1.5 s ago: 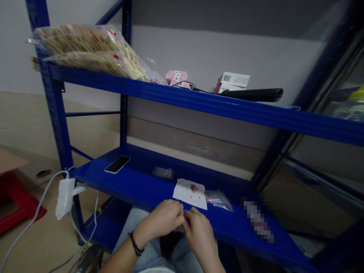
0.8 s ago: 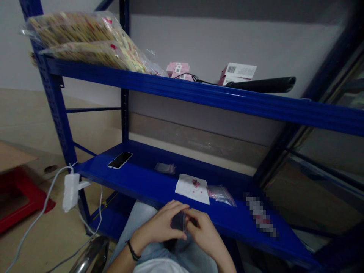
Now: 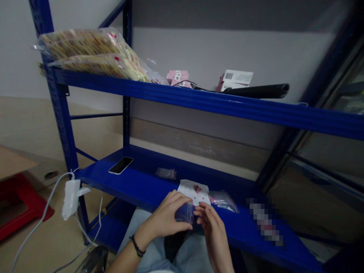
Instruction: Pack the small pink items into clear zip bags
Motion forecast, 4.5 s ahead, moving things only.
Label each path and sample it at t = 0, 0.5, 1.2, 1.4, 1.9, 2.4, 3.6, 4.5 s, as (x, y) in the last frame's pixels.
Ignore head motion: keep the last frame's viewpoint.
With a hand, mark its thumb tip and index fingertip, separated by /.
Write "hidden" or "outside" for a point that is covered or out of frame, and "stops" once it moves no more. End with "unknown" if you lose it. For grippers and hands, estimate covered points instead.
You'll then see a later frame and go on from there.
small clear zip bag: (185, 213) (199, 203) (171, 173) (171, 174) (171, 174) (162, 172) stops
small clear zip bag: hidden hidden hidden hidden hidden (219, 198) (182, 199) (182, 216)
left hand: (193, 230)/(195, 204) (200, 210)/(204, 196) (174, 176)/(172, 168) (174, 179)/(172, 169) (175, 177)/(169, 165) (192, 204)/(197, 198) (185, 205)/(185, 208) (177, 213)/(179, 219)
right hand: (205, 208)/(199, 203) (205, 195)/(200, 199) (193, 180)/(193, 184) (193, 181)/(192, 185) (201, 177)/(199, 181) (226, 197)/(224, 197) (183, 209)/(180, 208) (190, 219)/(184, 226)

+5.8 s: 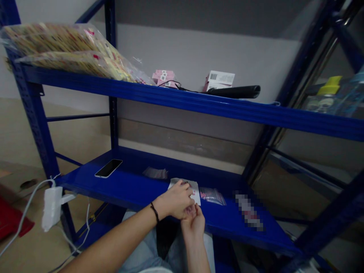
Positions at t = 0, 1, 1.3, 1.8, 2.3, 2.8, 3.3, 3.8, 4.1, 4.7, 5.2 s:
small clear zip bag: (189, 208) (159, 174) (159, 174) (150, 173) (150, 173) hidden hidden hidden hidden hidden hidden
small clear zip bag: hidden hidden hidden (209, 194) (210, 189) (178, 204) (173, 205) (177, 212) (177, 215) (179, 220) (176, 228)
left hand: (190, 214)/(191, 205) (161, 181)/(160, 171) (161, 180)/(158, 169) (179, 202)/(180, 192) (188, 194)/(193, 191) (179, 201)/(181, 203) (175, 208)/(177, 213) (175, 211)/(177, 218) (173, 214)/(174, 221) (175, 214)/(174, 221) (181, 251)/(186, 216)
right hand: (194, 202)/(191, 202) (186, 180)/(186, 183) (186, 178)/(188, 180) (216, 193)/(216, 195) (211, 187)/(210, 190) (180, 206)/(178, 205) (173, 214)/(171, 208) (180, 213)/(178, 210) (180, 216)/(176, 208) (184, 222)/(178, 228) (179, 230)/(174, 230)

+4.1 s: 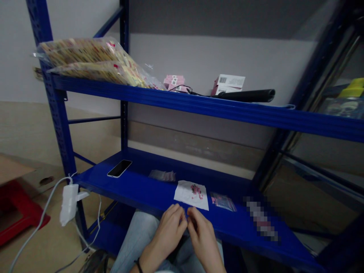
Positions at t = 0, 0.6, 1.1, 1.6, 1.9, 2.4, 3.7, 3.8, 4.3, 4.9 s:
small clear zip bag: (187, 218) (189, 224) (186, 231) (189, 211) (200, 212) (154, 175) stops
small clear zip bag: hidden hidden hidden hidden hidden hidden (220, 200) (221, 201) (221, 200) (214, 195)
left hand: (183, 217)/(184, 224) (185, 217)/(184, 223) (192, 254)/(196, 219) (193, 221)/(196, 206) (202, 225)/(205, 216) (156, 173)/(158, 168) (177, 203)/(180, 198) (177, 203)/(180, 198) (178, 203)/(181, 199) (187, 195)/(189, 194)
right hand: (190, 219)/(185, 211) (194, 226)/(188, 232) (189, 234)/(184, 233) (202, 204)/(197, 203) (206, 207)/(200, 208) unknown

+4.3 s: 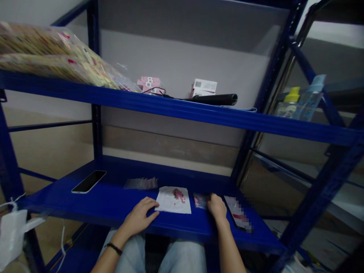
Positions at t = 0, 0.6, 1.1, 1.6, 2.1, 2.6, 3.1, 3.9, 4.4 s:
small clear zip bag: (202, 201) (194, 198) (164, 218) (161, 218) (161, 220) (160, 218) (162, 231) (158, 228) (179, 212)
left hand: (158, 212)/(161, 208) (166, 203)/(169, 201) (165, 217)/(166, 217) (161, 216)/(164, 224) (162, 217)/(166, 223) (158, 222)/(159, 229) (160, 225)/(160, 233) (165, 239)/(166, 216) (181, 220)/(183, 208)
right hand: (213, 201)/(210, 200) (195, 193)/(194, 189) (164, 216)/(163, 215) (162, 220)/(163, 221) (163, 223)/(161, 226) (165, 224)/(158, 225) (167, 227)/(164, 233) (172, 219)/(170, 223) (186, 207)/(184, 205)

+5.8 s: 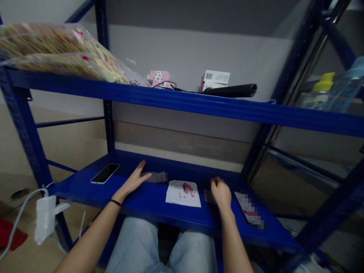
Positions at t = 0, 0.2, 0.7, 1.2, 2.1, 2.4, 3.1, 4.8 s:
small clear zip bag: (209, 196) (213, 198) (212, 198) (210, 201) (173, 207) (173, 205) (178, 224) (167, 199)
left hand: (150, 173)/(147, 164) (155, 181)/(156, 177) (189, 209)/(194, 208) (190, 209)/(193, 206) (181, 207)/(182, 215) (180, 210)/(184, 216) (175, 216)/(177, 222) (163, 191)/(170, 183)
right hand: (211, 180)/(211, 183) (222, 196)/(224, 199) (224, 200)/(222, 202) (213, 200)/(212, 202) (181, 212)/(178, 209) (180, 216)/(176, 210) (185, 224)/(180, 231) (208, 189)/(206, 198)

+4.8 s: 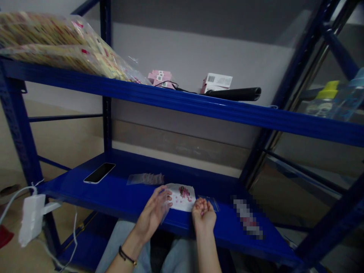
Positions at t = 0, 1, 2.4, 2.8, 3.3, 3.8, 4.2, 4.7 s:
small clear zip bag: (163, 204) (137, 179) (129, 180) stops
small clear zip bag: (211, 203) (211, 203) (210, 209) (178, 211) (173, 214) (172, 215) (176, 220) (178, 228)
left hand: (159, 194)/(167, 186) (145, 186)/(143, 175) (174, 206)/(179, 203) (180, 210)/(182, 207) (178, 210)/(182, 213) (177, 213)/(180, 220) (177, 216)/(178, 226) (176, 222)/(177, 229)
right hand: (206, 194)/(204, 204) (180, 188)/(179, 190) (209, 202)/(210, 207) (182, 210)/(177, 207) (179, 214)/(176, 210) (175, 219)/(171, 214) (179, 217)/(179, 215) (182, 228)/(179, 236)

